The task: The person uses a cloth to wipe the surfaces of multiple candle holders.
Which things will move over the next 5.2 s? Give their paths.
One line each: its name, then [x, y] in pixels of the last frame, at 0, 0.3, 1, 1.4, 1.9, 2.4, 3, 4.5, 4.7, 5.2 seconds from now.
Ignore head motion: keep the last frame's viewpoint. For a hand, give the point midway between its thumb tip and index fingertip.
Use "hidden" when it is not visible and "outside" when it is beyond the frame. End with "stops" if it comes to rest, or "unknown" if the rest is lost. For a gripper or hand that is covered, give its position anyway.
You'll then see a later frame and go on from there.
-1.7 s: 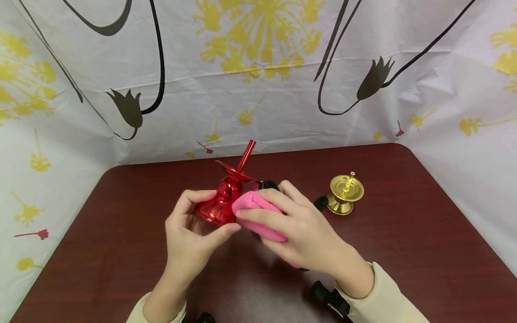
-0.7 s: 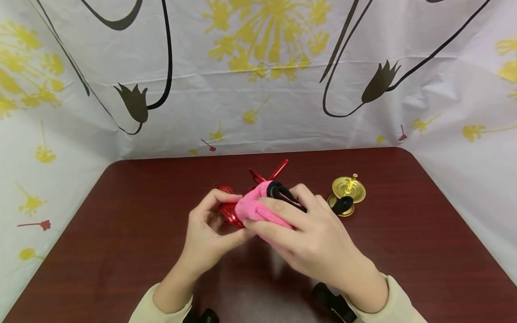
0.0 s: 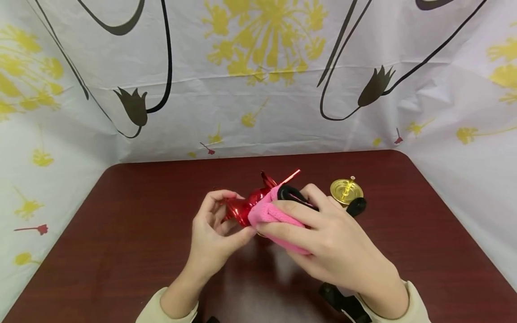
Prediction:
red metal candle holder: [254, 201] [241, 213] [255, 215] [269, 213] [271, 220] [263, 215] [264, 215] [278, 237] stops
pink cloth with black trim: [279, 216] [270, 210] [272, 198] [276, 173] [274, 185] [270, 180] [284, 187] [290, 196] [288, 196] [291, 203]
left hand: [250, 211] [253, 212] [258, 214] [257, 215] [255, 216] [249, 214] [251, 220] [263, 231] [260, 229] [261, 236]
right hand: [267, 229] [262, 222] [261, 201] [269, 188] [268, 200] [268, 189] [278, 195] [298, 199] [296, 199] [287, 208]

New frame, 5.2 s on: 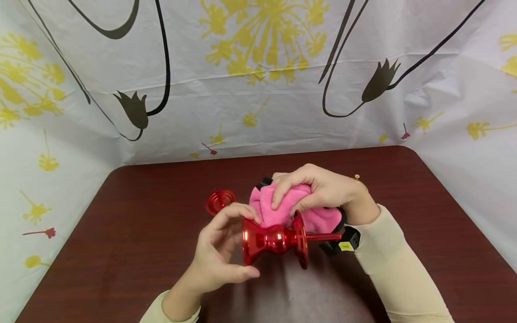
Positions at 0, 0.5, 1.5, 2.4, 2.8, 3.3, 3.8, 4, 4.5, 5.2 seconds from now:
red metal candle holder: [277, 240] [276, 233] [269, 226] [272, 220] [268, 219] [254, 203] [238, 196] [233, 196] [237, 200] [224, 210]
pink cloth with black trim: [291, 205] [292, 204] [296, 182] [275, 191] [269, 188] [272, 202] [263, 200] [262, 202] [268, 210] [255, 227]
left hand: [260, 241] [262, 242] [254, 239] [258, 232] [263, 231] [251, 220] [236, 214] [234, 213] [248, 215] [236, 215]
right hand: [287, 210] [285, 200] [296, 169] [285, 179] [281, 177] [276, 171] [269, 178] [266, 185] [266, 193] [254, 210]

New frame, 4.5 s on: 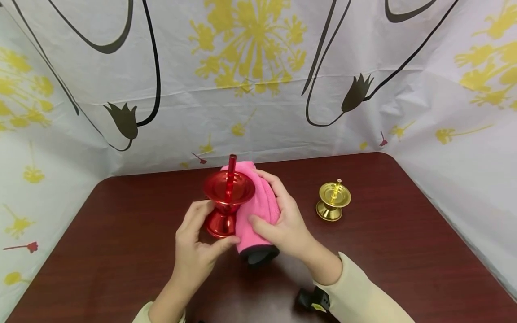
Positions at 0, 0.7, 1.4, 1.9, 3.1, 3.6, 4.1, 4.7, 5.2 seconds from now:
red metal candle holder: [225, 203] [213, 213] [168, 209] [166, 218] [154, 229] [151, 233] stops
pink cloth with black trim: [255, 212] [244, 229] [238, 239] [280, 220] [351, 209] [356, 209] [337, 214] [307, 214] [284, 220]
left hand: [237, 218] [225, 219] [180, 214] [177, 222] [164, 235] [144, 236] [124, 229] [167, 222] [202, 220]
right hand: [254, 196] [242, 213] [240, 222] [284, 206] [357, 195] [361, 196] [341, 200] [311, 202] [288, 209]

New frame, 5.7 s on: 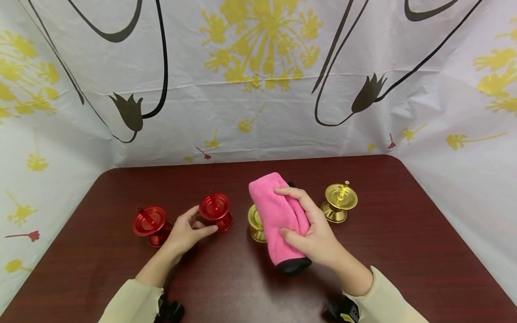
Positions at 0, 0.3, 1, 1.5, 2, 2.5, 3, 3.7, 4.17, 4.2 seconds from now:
red metal candle holder: [217, 213] [216, 212] [213, 214] [219, 221] [227, 223] [236, 219] [230, 222] [235, 220] [229, 218] [229, 218]
pink cloth with black trim: [279, 222] [280, 221] [279, 221] [273, 225] [268, 224] [284, 221] [277, 232] [285, 214] [277, 225] [277, 226]
left hand: [219, 217] [222, 215] [221, 219] [226, 225] [237, 223] [245, 221] [239, 222] [240, 222] [235, 218] [236, 219]
right hand: [283, 212] [283, 211] [282, 212] [276, 215] [273, 215] [289, 215] [274, 227] [284, 206] [277, 217] [277, 219]

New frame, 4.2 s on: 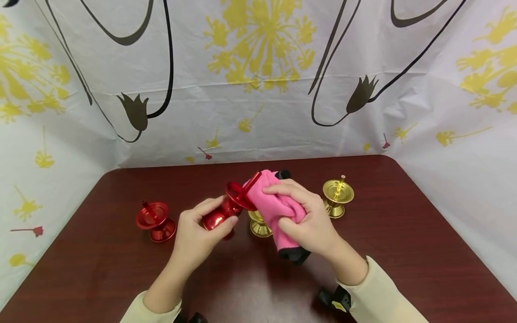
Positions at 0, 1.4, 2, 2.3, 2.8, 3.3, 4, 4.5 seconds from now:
red metal candle holder: [232, 205] [230, 212] [230, 210] [227, 207] [230, 206] [239, 225] [235, 214] [232, 210]
pink cloth with black trim: [277, 212] [275, 216] [274, 216] [279, 208] [292, 192] [286, 205] [276, 212] [276, 217]
left hand: [237, 209] [236, 214] [235, 213] [233, 211] [235, 210] [244, 227] [241, 215] [241, 210]
right hand: [277, 205] [272, 211] [272, 213] [279, 203] [298, 188] [292, 196] [273, 193] [275, 193]

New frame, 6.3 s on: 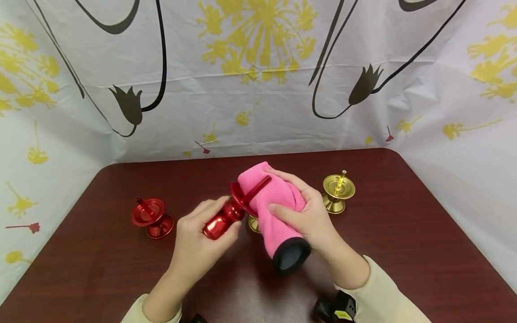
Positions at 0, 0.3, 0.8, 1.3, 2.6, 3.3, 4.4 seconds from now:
pink cloth with black trim: [275, 214] [283, 212] [290, 205] [283, 215] [284, 210] [276, 216] [277, 208]
right hand: [274, 189] [280, 188] [289, 185] [277, 201] [280, 218] [271, 212] [269, 210]

